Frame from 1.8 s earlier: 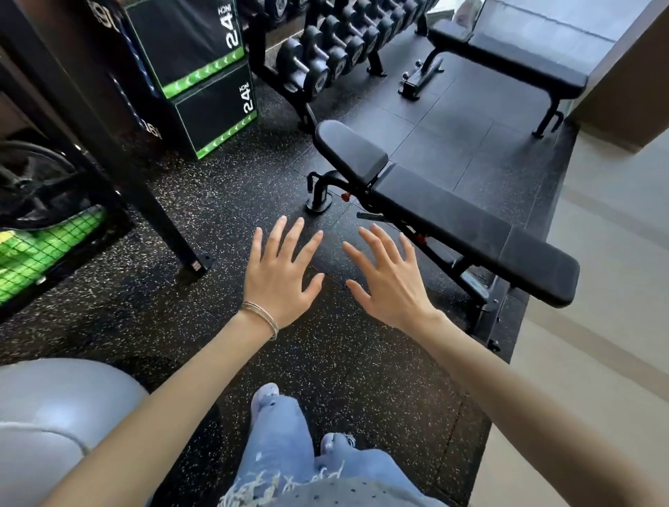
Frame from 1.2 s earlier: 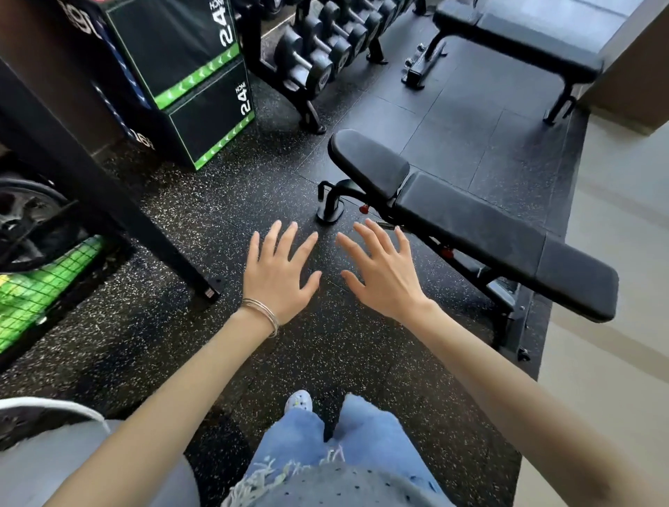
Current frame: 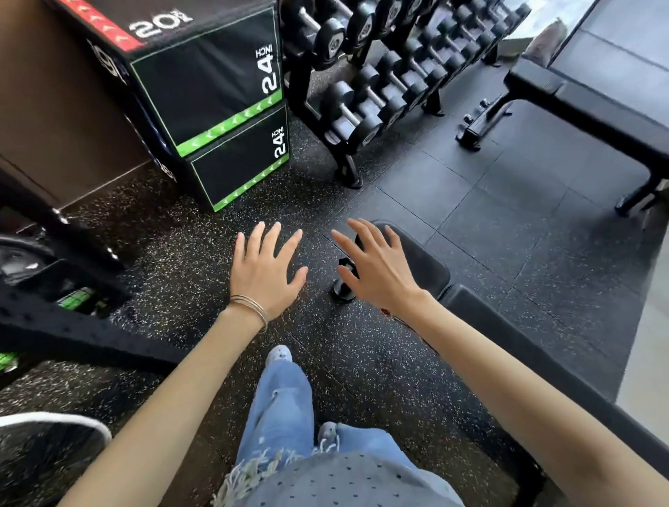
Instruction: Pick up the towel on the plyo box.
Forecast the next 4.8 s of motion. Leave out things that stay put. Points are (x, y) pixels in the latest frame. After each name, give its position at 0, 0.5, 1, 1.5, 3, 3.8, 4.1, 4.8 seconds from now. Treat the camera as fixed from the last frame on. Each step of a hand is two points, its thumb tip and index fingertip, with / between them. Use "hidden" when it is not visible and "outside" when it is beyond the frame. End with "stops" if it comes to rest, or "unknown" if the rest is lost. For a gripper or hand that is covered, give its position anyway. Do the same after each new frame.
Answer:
left hand: (303, 264)/(295, 226) (245, 158)/(239, 130) (254, 85)/(249, 62) (242, 38)/(234, 19) outside outside outside outside
right hand: (339, 265)/(337, 229) (281, 158)/(279, 128) (281, 84)/(277, 60) (267, 39)/(260, 19) outside outside outside outside

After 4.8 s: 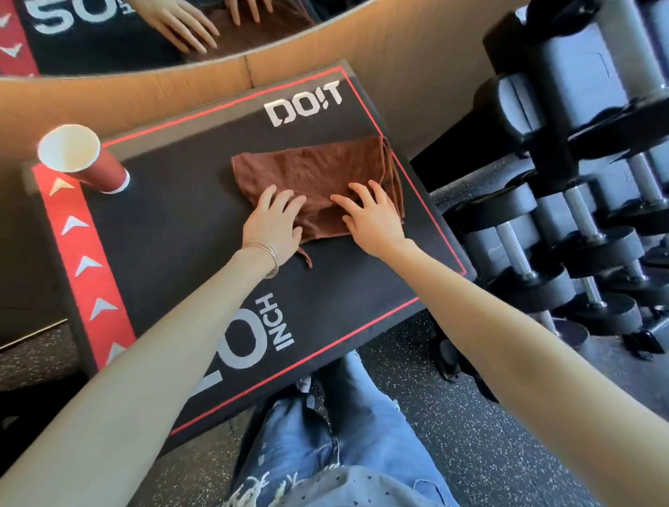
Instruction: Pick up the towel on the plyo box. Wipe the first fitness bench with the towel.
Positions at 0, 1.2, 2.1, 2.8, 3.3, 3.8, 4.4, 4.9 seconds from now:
brown towel: (319, 186) (335, 296) outside outside outside outside outside outside
left hand: (298, 224)/(300, 194) (261, 329)/(270, 286) (400, 502)/(454, 483) outside outside outside outside outside
right hand: (346, 215)/(336, 196) (302, 315)/(314, 282) outside outside outside outside outside outside

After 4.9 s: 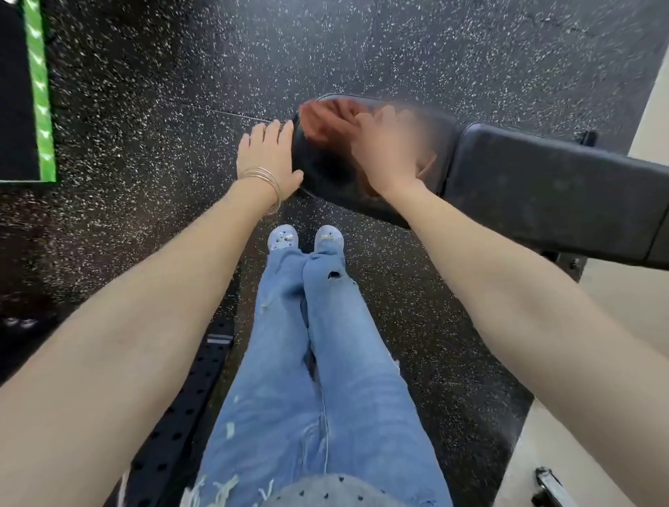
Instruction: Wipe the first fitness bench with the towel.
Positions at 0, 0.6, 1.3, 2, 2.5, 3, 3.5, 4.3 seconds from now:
brown towel: (361, 138) (343, 118) (377, 136) (418, 185) (435, 127) (381, 188) (319, 155) (330, 119)
left hand: (301, 170)/(284, 118) (295, 156)/(284, 99) (300, 163)/(306, 109) (297, 165)/(303, 113) (298, 163)/(303, 109) (298, 163)/(300, 115) (251, 137)/(256, 114) (267, 114)/(273, 88)
right hand: (358, 142)/(367, 120) (331, 118)/(338, 96) (360, 127)/(375, 113) (410, 183)/(423, 173) (431, 121)/(443, 112) (362, 189)/(378, 166) (295, 165)/(301, 140) (307, 108)/(321, 101)

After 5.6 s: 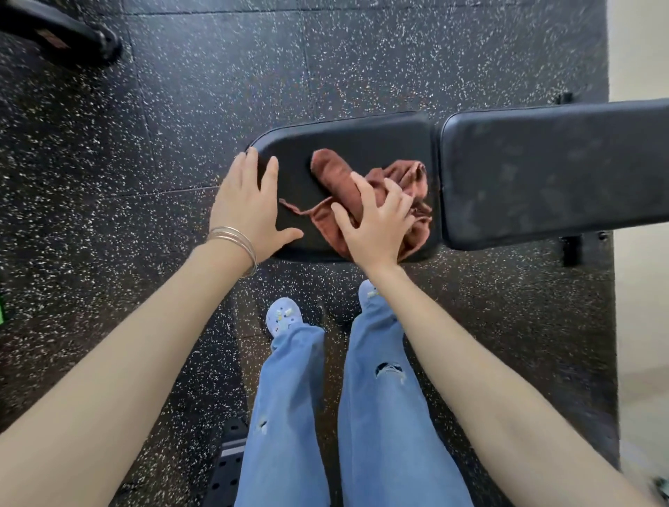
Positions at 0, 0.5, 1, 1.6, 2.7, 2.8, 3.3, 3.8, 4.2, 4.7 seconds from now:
brown towel: (371, 204) (394, 124) (450, 237) (462, 113) (483, 185) (482, 213) (482, 124) (567, 120) (594, 123) (546, 173)
left hand: (301, 226)/(269, 149) (332, 169)/(297, 121) (387, 152)/(351, 119) (423, 147)/(406, 99) (446, 154)/(436, 116) (452, 158)/(444, 120) (458, 157)/(449, 112) (483, 144)/(468, 102) (492, 143)/(475, 104) (492, 145)/(484, 105)
right hand: (340, 206)/(355, 183) (376, 106)/(388, 90) (438, 240)/(435, 220) (445, 99)/(452, 82) (465, 200)/(473, 181) (466, 233)/(471, 211) (477, 109)/(472, 94) (554, 105)/(559, 99) (587, 115)/(587, 104) (529, 176)/(531, 163)

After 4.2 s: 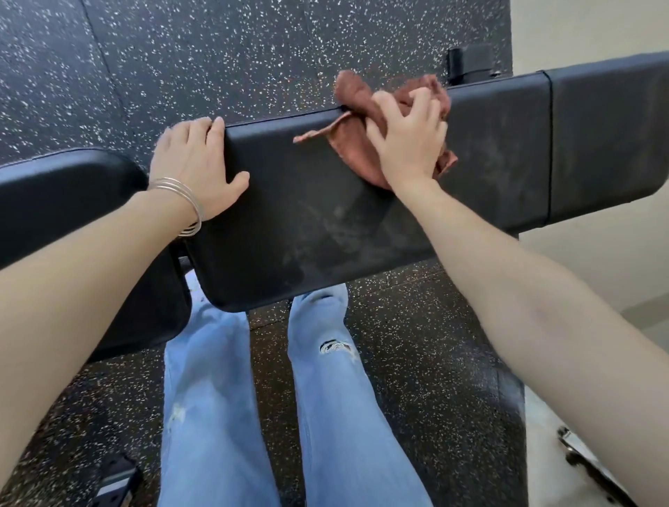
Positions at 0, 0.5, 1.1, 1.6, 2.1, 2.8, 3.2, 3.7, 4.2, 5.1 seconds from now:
brown towel: (390, 128) (326, 204) (247, 278) (297, 273) (381, 253) (489, 207) (414, 244) (551, 203) (491, 139) (475, 127)
left hand: (244, 171)/(212, 115) (240, 176)/(221, 116) (207, 189)/(202, 125) (224, 203)/(217, 145) (288, 185)/(288, 133) (360, 156)/(350, 102) (410, 146)/(401, 94) (416, 147)/(405, 90) (413, 132)/(404, 75) (412, 155)/(419, 81)
right hand: (375, 118)/(381, 99) (303, 211)/(308, 192) (225, 285)/(228, 267) (280, 272)/(296, 257) (372, 252)/(382, 233) (487, 196)/(500, 182) (399, 259)/(405, 237) (545, 199)/(564, 183) (477, 130)/(486, 107) (461, 114)/(469, 91)

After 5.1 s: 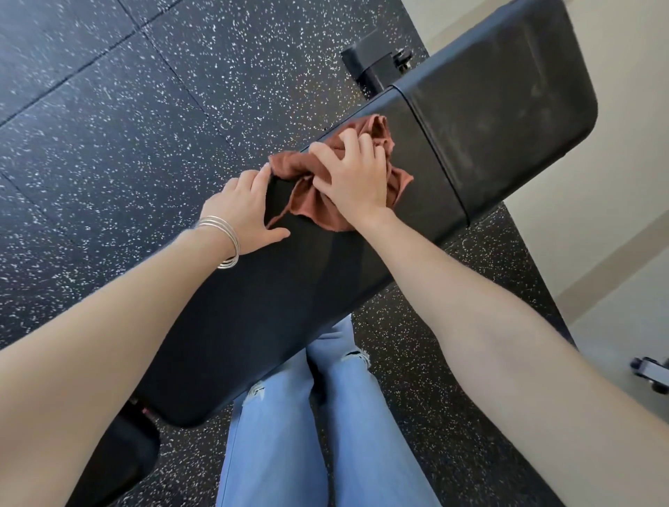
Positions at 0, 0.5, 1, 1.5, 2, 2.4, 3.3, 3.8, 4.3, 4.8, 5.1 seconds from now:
brown towel: (342, 175) (388, 190) (430, 164) (451, 239) (428, 77) (474, 177) (509, 75) (531, 5) (561, 59) (576, 107) (540, 145)
left hand: (288, 231)/(266, 160) (318, 207)/(296, 144) (347, 186)/(327, 123) (357, 178)/(335, 119) (379, 147)/(344, 97) (397, 142)/(364, 90) (453, 99)/(421, 47) (468, 87)/(431, 42) (480, 89)/(445, 38) (469, 79)/(443, 40) (458, 90)/(429, 50)
right hand: (320, 171)/(319, 144) (358, 191)/(376, 169) (420, 165)/(425, 148) (445, 244)/(456, 224) (405, 64)/(417, 40) (457, 186)/(461, 167) (490, 88)/(497, 65) outside (548, 47)/(552, 34) (576, 93)/(582, 84) (536, 139)/(548, 134)

